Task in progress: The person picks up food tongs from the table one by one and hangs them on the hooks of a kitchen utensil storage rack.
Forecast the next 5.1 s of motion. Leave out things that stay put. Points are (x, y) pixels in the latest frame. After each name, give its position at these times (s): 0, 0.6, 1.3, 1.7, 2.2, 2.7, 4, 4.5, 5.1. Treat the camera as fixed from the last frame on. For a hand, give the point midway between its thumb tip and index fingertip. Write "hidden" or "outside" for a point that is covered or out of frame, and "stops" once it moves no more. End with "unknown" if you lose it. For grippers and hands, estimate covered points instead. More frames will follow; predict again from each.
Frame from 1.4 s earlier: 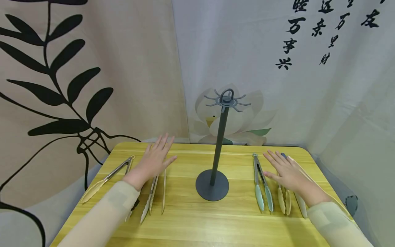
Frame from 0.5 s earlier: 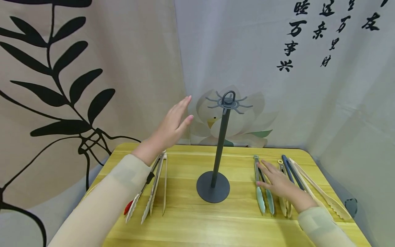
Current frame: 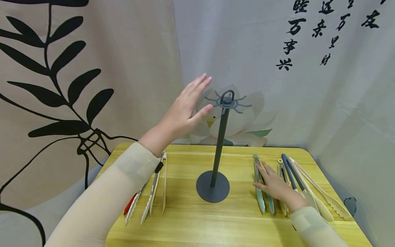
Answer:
mint green tongs: (260, 185) (260, 185) (260, 184) (260, 184) (260, 182) (258, 175) (254, 156) (253, 154) (254, 146)
left hand: (208, 93) (229, 101) (229, 101) (230, 102) (229, 102) stops
right hand: (251, 173) (250, 174) (253, 176) (255, 178) (256, 177) (253, 169) (250, 155) (249, 155) (251, 149)

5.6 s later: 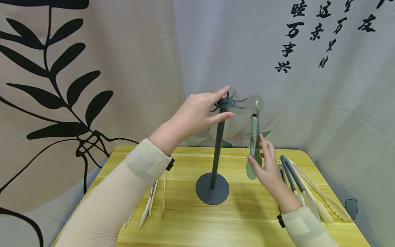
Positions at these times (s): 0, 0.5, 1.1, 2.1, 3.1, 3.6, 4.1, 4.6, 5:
mint green tongs: (254, 142) (250, 138) (247, 136) (243, 137) (240, 138) (238, 137) (230, 133) stops
right hand: (251, 146) (248, 142) (245, 141) (239, 141) (236, 144) (234, 147) (235, 149) (242, 154) (248, 159)

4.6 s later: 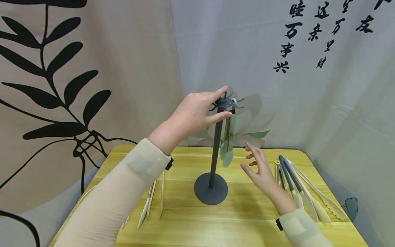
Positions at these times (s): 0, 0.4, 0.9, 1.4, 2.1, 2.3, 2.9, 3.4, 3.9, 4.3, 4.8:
pale yellow tongs with hanging ring: (281, 182) (281, 182) (281, 182) (281, 182) (281, 182) (281, 182) (279, 189) (279, 190) (278, 188) (277, 188) (275, 185)
left hand: (226, 102) (225, 101) (227, 101) (225, 101) (224, 97) (221, 94) (220, 96) (221, 98) (224, 100) stops
right hand: (240, 154) (247, 159) (254, 162) (263, 169) (273, 176) (275, 177) (274, 184) (275, 189) (272, 185) (271, 185) (270, 181)

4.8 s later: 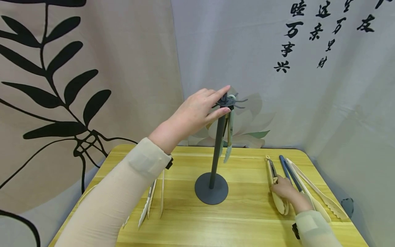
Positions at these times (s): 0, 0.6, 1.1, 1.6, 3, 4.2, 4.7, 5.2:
pale yellow tongs with hanging ring: (275, 185) (271, 176) (268, 169) (263, 162) (256, 146) (252, 135) (249, 134) (246, 134)
right hand: (270, 181) (267, 173) (265, 168) (261, 162) (253, 153) (248, 144) (246, 143) (243, 143)

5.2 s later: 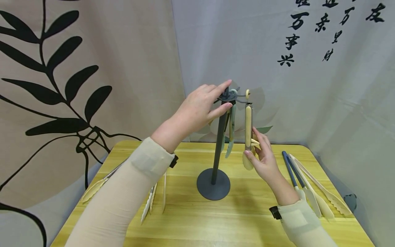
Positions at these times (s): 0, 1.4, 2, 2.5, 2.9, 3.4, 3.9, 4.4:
pale yellow tongs with hanging ring: (249, 130) (244, 131) (244, 131) (241, 132) (234, 129) stops
right hand: (245, 140) (242, 140) (241, 141) (239, 141) (241, 144) (247, 146) (253, 148) (259, 150)

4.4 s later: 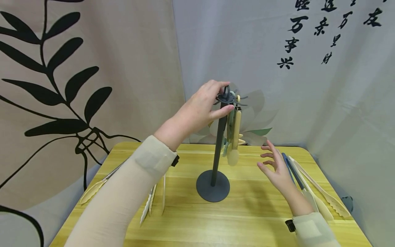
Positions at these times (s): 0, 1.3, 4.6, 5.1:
right hand: (259, 152) (282, 164) unknown

